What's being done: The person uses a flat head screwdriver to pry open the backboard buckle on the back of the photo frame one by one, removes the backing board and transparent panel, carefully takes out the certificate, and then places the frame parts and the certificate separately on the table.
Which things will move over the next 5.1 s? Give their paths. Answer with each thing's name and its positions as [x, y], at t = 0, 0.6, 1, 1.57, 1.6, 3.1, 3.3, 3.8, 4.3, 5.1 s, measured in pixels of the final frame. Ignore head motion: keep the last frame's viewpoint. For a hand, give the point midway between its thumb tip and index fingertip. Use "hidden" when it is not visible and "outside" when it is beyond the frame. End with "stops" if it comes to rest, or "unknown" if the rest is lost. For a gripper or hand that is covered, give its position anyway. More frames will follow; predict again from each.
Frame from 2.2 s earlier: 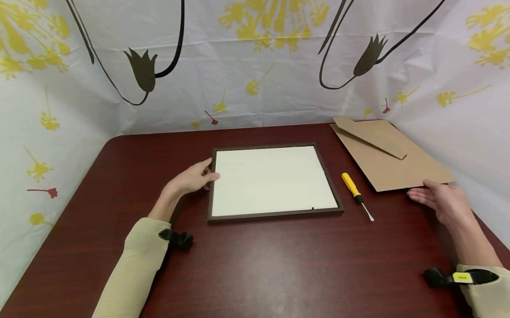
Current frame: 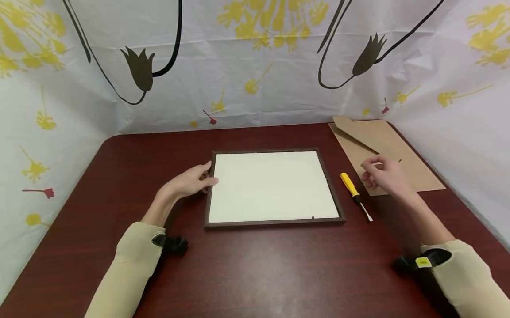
dark brown photo frame: [271, 186] [272, 194] stops
cream paper certificate: [270, 185] [271, 194] [271, 196] [270, 196] [270, 196] [270, 193] stops
left hand: [218, 170] [217, 178] [217, 177] [224, 178] [224, 178] [224, 178] [223, 179] [223, 178] [222, 174] [244, 174]
right hand: [367, 164] [331, 162] [322, 164] [316, 169] [316, 169] [313, 165] [317, 159] [326, 169] [328, 156] [315, 154]

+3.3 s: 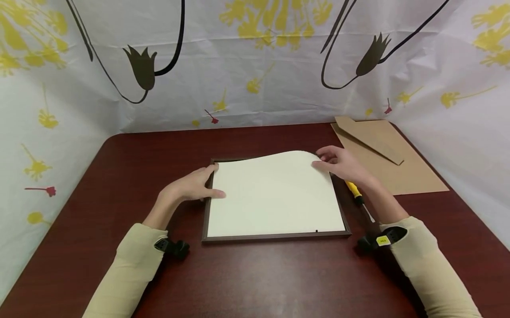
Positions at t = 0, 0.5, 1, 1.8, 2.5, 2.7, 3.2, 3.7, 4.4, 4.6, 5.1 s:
cream paper certificate: [273, 193] [273, 194] [275, 189] [273, 190] [273, 190] [271, 193] [261, 193] [264, 198] [268, 197] [267, 195] [255, 175]
left hand: [225, 179] [225, 178] [224, 174] [246, 175] [273, 182] [279, 183] [282, 184] [282, 181] [267, 171] [263, 168] [243, 158]
right hand: [320, 160] [328, 169] [331, 157] [318, 155] [301, 164] [295, 168] [287, 172] [283, 181] [281, 178] [285, 172] [297, 155]

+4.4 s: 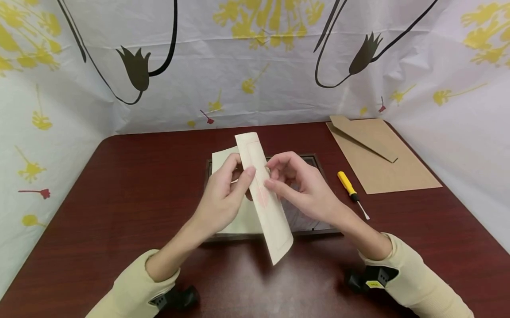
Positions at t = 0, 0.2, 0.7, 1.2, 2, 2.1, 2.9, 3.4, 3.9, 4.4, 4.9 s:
cream paper certificate: [261, 194] [260, 192] [248, 173] [235, 153] [233, 136] [233, 134] [252, 135] [260, 154] [262, 166] [264, 168] [265, 174]
transparent plastic panel: [301, 214] [301, 214] [301, 214] [301, 214] [301, 214] [301, 214] [301, 214] [301, 214] [301, 214] [301, 214] [268, 216]
left hand: [260, 169] [255, 166] [234, 156] [194, 138] [161, 114] [162, 113] [199, 143] [211, 162] [216, 172] [217, 175] [216, 181]
right hand: [274, 176] [278, 170] [290, 153] [295, 149] [301, 152] [303, 152] [315, 148] [318, 158] [317, 163] [321, 167] [326, 175]

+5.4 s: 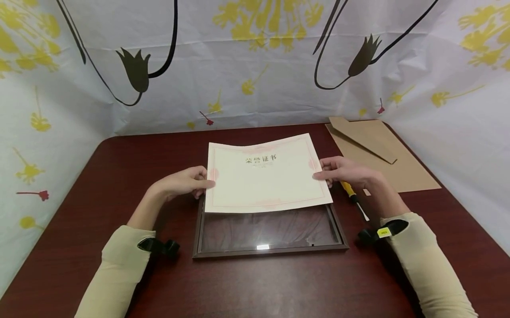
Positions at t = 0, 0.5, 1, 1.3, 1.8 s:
cream paper certificate: [265, 175] [266, 163] [268, 150] [275, 147] [280, 132]
transparent plastic panel: [267, 220] [267, 209] stops
left hand: [214, 184] [218, 173] [222, 164] [229, 157] [234, 146]
right hand: [324, 177] [327, 167] [328, 156] [331, 150] [338, 145]

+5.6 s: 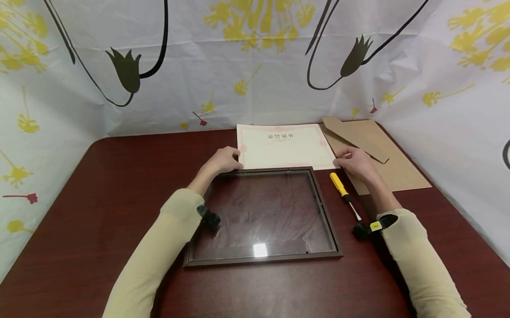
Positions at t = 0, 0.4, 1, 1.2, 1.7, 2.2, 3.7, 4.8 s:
left hand: [246, 161] [238, 156] [224, 154] [218, 156] [205, 167] [203, 181] stops
right hand: [341, 160] [342, 155] [332, 150] [326, 151] [316, 165] [315, 177] stops

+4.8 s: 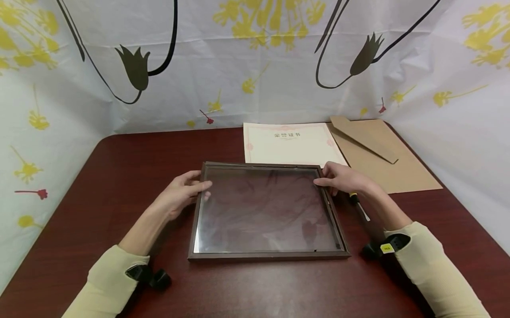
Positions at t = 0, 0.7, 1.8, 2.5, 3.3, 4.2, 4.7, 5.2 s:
transparent plastic panel: [265, 208] [266, 211] [267, 213] [266, 212] [251, 203] [230, 153] [202, 130] [191, 124]
left hand: [212, 178] [210, 184] [214, 190] [219, 190] [204, 180] [178, 140] [153, 122] [135, 119]

